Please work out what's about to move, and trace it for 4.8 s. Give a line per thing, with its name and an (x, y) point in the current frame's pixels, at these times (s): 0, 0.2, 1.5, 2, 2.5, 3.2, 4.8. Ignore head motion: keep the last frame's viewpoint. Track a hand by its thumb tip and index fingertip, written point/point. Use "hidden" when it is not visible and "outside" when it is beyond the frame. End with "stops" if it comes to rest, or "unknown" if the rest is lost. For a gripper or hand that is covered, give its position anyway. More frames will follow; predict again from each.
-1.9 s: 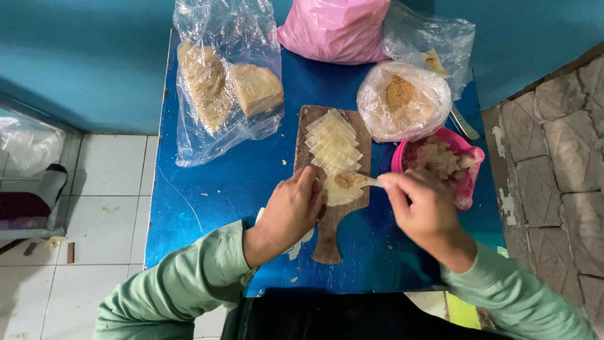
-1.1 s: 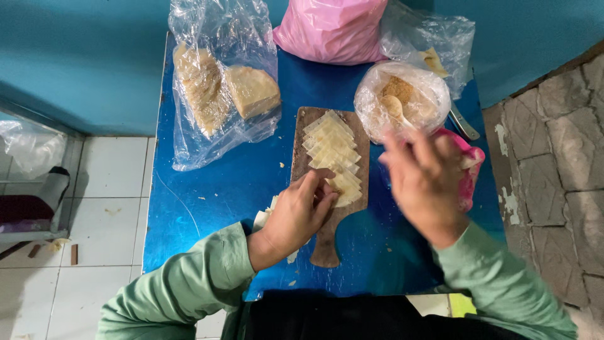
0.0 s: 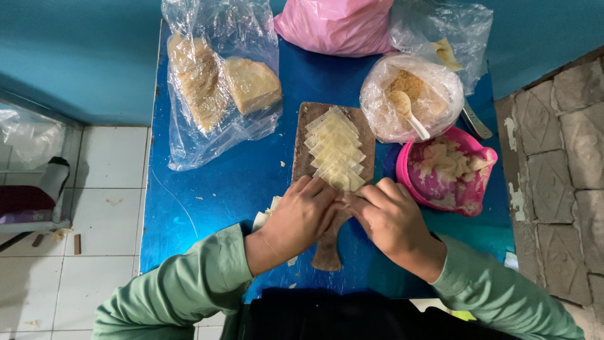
thin pastry wrapper: (341, 198) (341, 198) (340, 185) (340, 182) (339, 181) (339, 163) hidden
left hand: (339, 208)/(336, 198) (340, 216)/(333, 197) (334, 185)/(327, 175) (328, 201)/(334, 186) (328, 195)/(333, 179) (333, 184)/(335, 156) outside
right hand: (353, 211)/(347, 195) (350, 197)/(348, 190) (347, 186)/(349, 180) (352, 188)/(345, 181) (349, 184)/(345, 178) (347, 179)/(343, 164) (421, 115)/(422, 110)

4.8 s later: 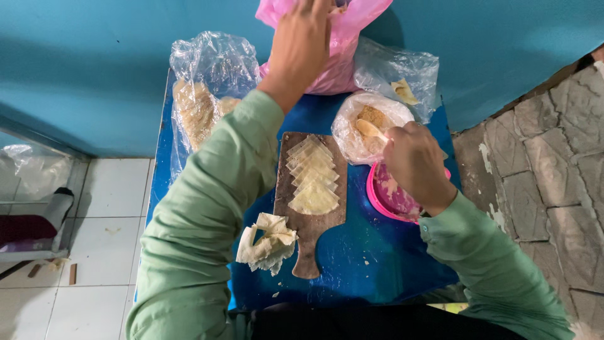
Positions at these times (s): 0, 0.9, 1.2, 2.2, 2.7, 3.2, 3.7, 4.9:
white plastic spoon: (377, 133) (391, 127) (358, 172) (378, 131) stops
left hand: (339, 7)/outside (328, 80)/(330, 39) (301, 186)/(295, 177) (307, 204)/(304, 201) (321, 206)/(322, 201) (317, 213)/(319, 203) (321, 223)/(320, 206) (312, 200)/(316, 194)
right hand: (389, 143)/(390, 138) (411, 122)/(407, 120) (386, 172)/(381, 167) (347, 186)/(348, 174) (337, 211)/(341, 205) (332, 213)/(334, 206) (329, 216)/(327, 206) (331, 198)/(333, 192)

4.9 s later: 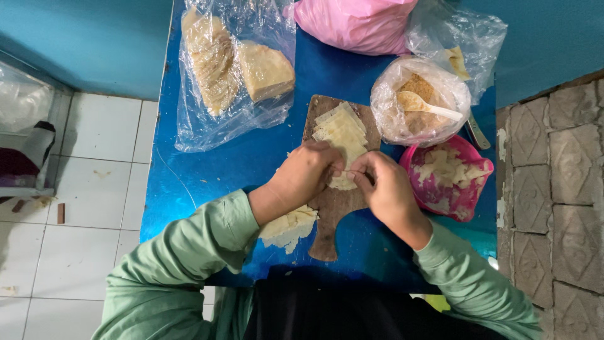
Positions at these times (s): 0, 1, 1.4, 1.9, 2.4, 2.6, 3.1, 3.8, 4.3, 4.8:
white plastic spoon: (428, 108) (428, 108) (428, 108) (428, 108) (429, 104) (423, 102) (428, 91) (438, 95) (371, 166) (421, 139)
thin pastry wrapper: (343, 173) (345, 166) (344, 156) (349, 136) (374, 72) outside hidden hidden hidden hidden
left hand: (329, 173)/(335, 167) (331, 172)/(340, 159) (332, 169)/(339, 145) (332, 163)/(336, 140) (370, 86)/(374, 69) outside (343, 120)/(341, 104) (320, 174)/(315, 161) (324, 169)/(320, 159) (329, 166)/(328, 155)
right hand: (351, 173)/(354, 167) (355, 169)/(352, 162) (354, 174)/(348, 157) (369, 146)/(363, 122) (428, 112)/(440, 94) (426, 110)/(436, 102) (433, 84)/(430, 79) (462, 87)/(454, 82) (397, 170)/(389, 162) (439, 153)/(428, 140)

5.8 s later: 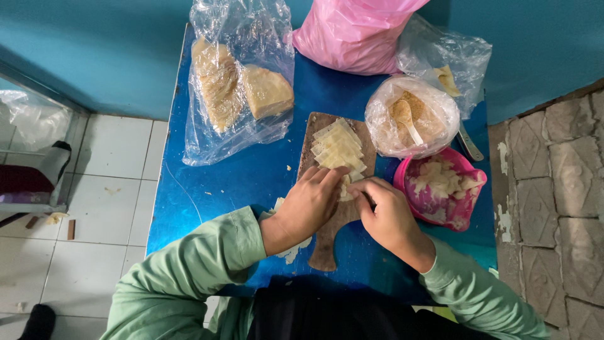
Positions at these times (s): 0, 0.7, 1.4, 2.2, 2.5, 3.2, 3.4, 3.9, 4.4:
thin pastry wrapper: (344, 190) (344, 194) (344, 191) (344, 179) (341, 179) (342, 174) (342, 171) (340, 168) (339, 153)
left hand: (338, 192)/(347, 169) (332, 205)/(341, 186) (337, 207)/(337, 186) (327, 189)/(333, 181) (331, 186)/(333, 176) (327, 185)/(334, 172) (326, 182)/(334, 171) (328, 177)/(332, 170) (331, 175)/(326, 158)
right hand: (356, 193)/(353, 185) (357, 197)/(352, 186) (352, 193)/(352, 187) (352, 183)/(346, 177) (354, 182)/(347, 176) (354, 176)/(347, 171) (356, 175)/(347, 169) (352, 181)/(342, 166) (347, 160)/(348, 150)

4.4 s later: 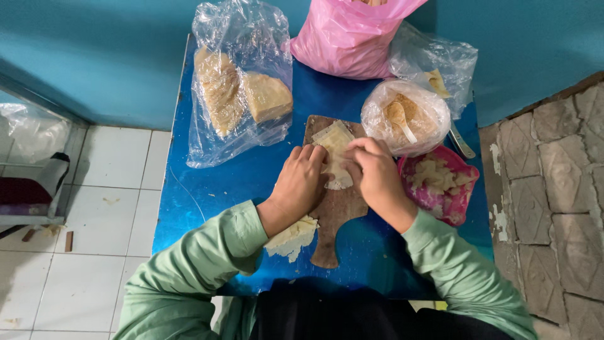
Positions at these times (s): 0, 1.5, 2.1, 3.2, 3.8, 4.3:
thin pastry wrapper: (337, 154) (357, 197) (360, 202) (352, 194) (372, 78) hidden
left hand: (329, 177)/(324, 161) (356, 200)/(363, 197) (359, 204)/(364, 202) (358, 203)/(354, 197) (365, 87)/(348, 73) (382, 18)/(380, 2)
right hand: (344, 162)/(345, 152) (411, 224)/(414, 215) (373, 207)/(379, 193) (466, 107)/(498, 96) (454, 103)/(453, 82) (414, 122)/(412, 106)

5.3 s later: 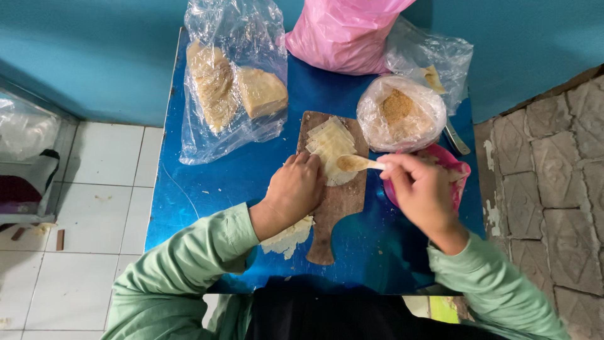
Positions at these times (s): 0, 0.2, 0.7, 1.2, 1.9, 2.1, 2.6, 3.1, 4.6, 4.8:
white plastic spoon: (365, 164) (349, 174) (402, 118) (400, 124) stops
left hand: (321, 178)/(315, 169) (322, 176)/(314, 169) (323, 171)/(322, 164) (319, 178)/(318, 162) (322, 175)/(319, 159) (323, 177)/(319, 162) (328, 180)/(323, 163) (329, 185)/(333, 169) (333, 193)/(329, 181) (330, 190)/(327, 181)
right hand: (390, 166)/(383, 159) (376, 192)/(363, 180) (406, 139)/(414, 128) (422, 231)/(412, 213) (385, 191)/(366, 174) (364, 175)/(333, 158) (357, 186)/(362, 176) (348, 186)/(351, 179) (344, 182)/(345, 178) (341, 189)/(343, 180)

